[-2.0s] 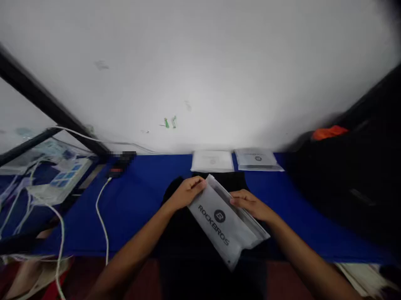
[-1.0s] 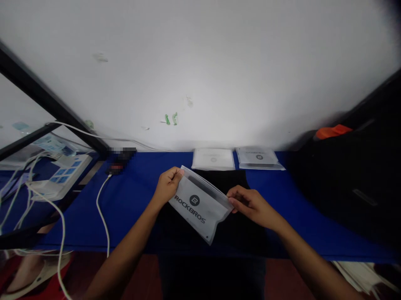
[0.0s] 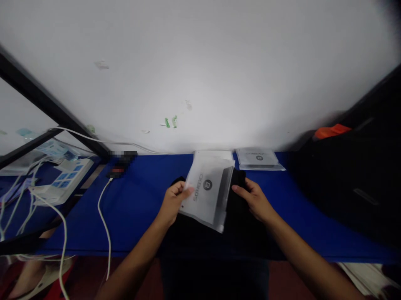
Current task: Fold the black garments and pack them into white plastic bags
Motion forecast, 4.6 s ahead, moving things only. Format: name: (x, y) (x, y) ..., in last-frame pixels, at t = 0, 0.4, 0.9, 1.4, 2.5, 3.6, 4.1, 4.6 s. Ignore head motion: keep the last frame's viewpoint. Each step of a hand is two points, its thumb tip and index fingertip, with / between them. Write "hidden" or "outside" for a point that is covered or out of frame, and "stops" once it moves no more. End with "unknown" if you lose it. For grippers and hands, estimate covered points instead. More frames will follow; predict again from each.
frosted ROCKBROS plastic bag: (207, 190) (222, 184) (217, 160) (223, 159) stops
black fabric garment: (229, 187) (252, 189) (245, 200) (236, 196) (219, 204) (222, 210) stops
left hand: (196, 190)/(194, 190) (207, 187)/(206, 182) (204, 154)/(200, 146) (223, 223)/(223, 204) (196, 189)/(196, 191) (195, 245)/(196, 236) (207, 235)/(206, 199) (205, 231)/(205, 200)
right hand: (231, 186)/(227, 180) (250, 186)/(248, 183) (247, 195)/(241, 192) (243, 193)/(238, 191) (248, 202)/(241, 198) (249, 249)/(254, 248) (254, 168)/(257, 171) unknown

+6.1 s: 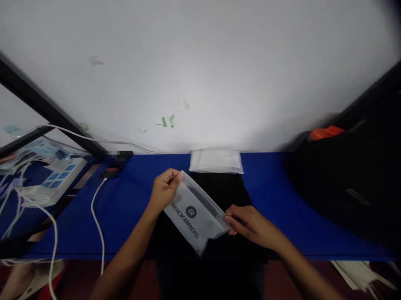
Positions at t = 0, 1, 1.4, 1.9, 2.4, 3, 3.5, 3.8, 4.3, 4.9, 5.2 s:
frosted ROCKBROS plastic bag: (195, 213) (218, 196) (212, 178) (219, 158) stops
black fabric garment: (197, 212) (222, 197) (235, 192) (238, 196) (228, 194) (214, 205) (216, 209) (216, 208) (215, 211) (219, 208) (219, 208)
left hand: (183, 175)/(181, 181) (203, 200)/(192, 181) (194, 179)/(192, 175) (209, 155)/(200, 146) (213, 205)/(212, 188) (173, 199)/(184, 186) (192, 182)/(187, 188) (193, 180)/(191, 174) (193, 206)/(191, 206) (200, 234)/(202, 203) (206, 239)/(206, 206)
right hand: (226, 218)/(228, 226) (228, 197)/(223, 186) (237, 192)/(235, 185) (242, 192)/(238, 192) (240, 186)/(238, 189) (241, 203)/(241, 193) (242, 185)/(239, 184) (238, 172)/(241, 166) (238, 206)/(237, 206) (214, 224)/(218, 203) (220, 228)/(225, 204)

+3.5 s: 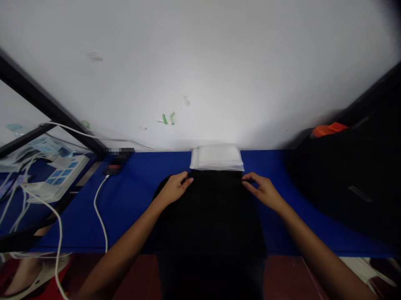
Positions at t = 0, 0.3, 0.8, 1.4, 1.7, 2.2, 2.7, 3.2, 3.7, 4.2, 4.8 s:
left hand: (193, 179)/(188, 185) (194, 177)/(192, 171) (193, 203)/(192, 203) (201, 230)/(202, 200) (206, 234)/(206, 203) (207, 230)/(206, 200) (209, 223)/(207, 195) stops
right hand: (242, 182)/(240, 181) (238, 170)/(241, 163) (239, 203)/(238, 203) (215, 220)/(219, 200) (221, 225)/(226, 201) (222, 222)/(226, 198) (223, 217)/(227, 194) (223, 214)/(227, 192) stops

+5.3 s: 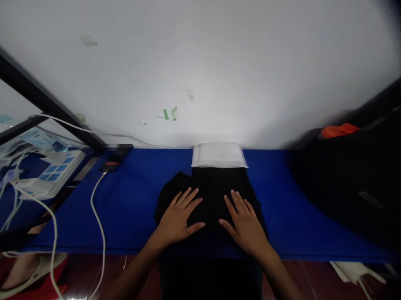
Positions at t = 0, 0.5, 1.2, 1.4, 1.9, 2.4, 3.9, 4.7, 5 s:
black fabric garment: (221, 205) (221, 205) (221, 205) (221, 205) (221, 205) (221, 205) (217, 206) (216, 210) (215, 212)
left hand: (203, 225)/(203, 199) (198, 234)/(195, 216) (175, 241)/(178, 239) (171, 237)/(173, 241) (168, 236)/(170, 240) (167, 235)/(166, 239) (187, 176)/(186, 170) (181, 185)/(181, 179) (169, 187)/(171, 190)
right hand: (220, 219)/(224, 196) (229, 238)/(227, 204) (259, 244)/(244, 233) (258, 244)/(246, 233) (258, 244)/(246, 233) (258, 245)/(247, 233) (244, 178)/(244, 169) (248, 205)/(254, 209) (242, 194)/(244, 195)

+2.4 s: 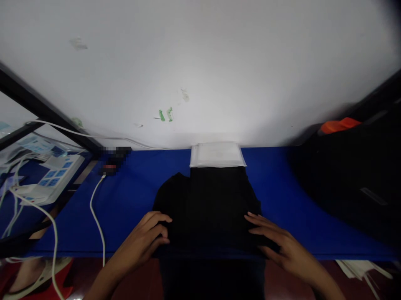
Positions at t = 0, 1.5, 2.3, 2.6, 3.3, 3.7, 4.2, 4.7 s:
black fabric garment: (219, 205) (216, 207) (215, 211) (214, 212) (213, 214) (225, 214) (221, 216) (233, 213)
left hand: (166, 237)/(165, 241) (185, 177)/(184, 171) (179, 186)/(179, 180) (167, 189)/(169, 192) (160, 201)/(156, 202) (205, 195)/(201, 181) (190, 205)/(183, 206) (215, 218)/(222, 208)
right hand: (258, 244)/(247, 233) (243, 177)/(243, 168) (247, 205)/(253, 209) (241, 194)/(243, 194) (244, 197)/(242, 185) (242, 199)/(240, 187) (242, 198)/(240, 188) (239, 204)/(237, 192)

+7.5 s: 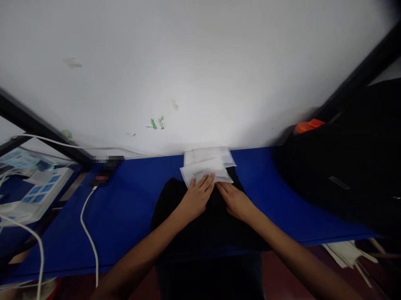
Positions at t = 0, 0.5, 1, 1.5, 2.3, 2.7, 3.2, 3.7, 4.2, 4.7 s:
frosted ROCKBROS plastic bag: (206, 173) (214, 182) (214, 181) (215, 180) (217, 179) (215, 179) (215, 189) (254, 152) (244, 157) (247, 155)
black fabric garment: (219, 192) (216, 184) (215, 182) (215, 182) (217, 180) (215, 180) (216, 190) (254, 153) (244, 158) (247, 156)
left hand: (199, 198)/(216, 182) (207, 211)/(231, 188) (209, 210)/(228, 189) (208, 197)/(209, 191) (204, 194)/(207, 196) (196, 190)/(200, 191) (208, 203)/(211, 200) (208, 192)/(209, 182) (213, 205)/(212, 185) (213, 205)/(213, 185)
right hand: (230, 202)/(213, 182) (215, 190)/(208, 183) (214, 195)/(206, 187) (220, 193)/(215, 185) (215, 195)/(208, 194) (246, 179)/(241, 175) (232, 194)/(214, 184) (260, 160)/(250, 146) (249, 166)/(241, 153) (251, 165)/(246, 152)

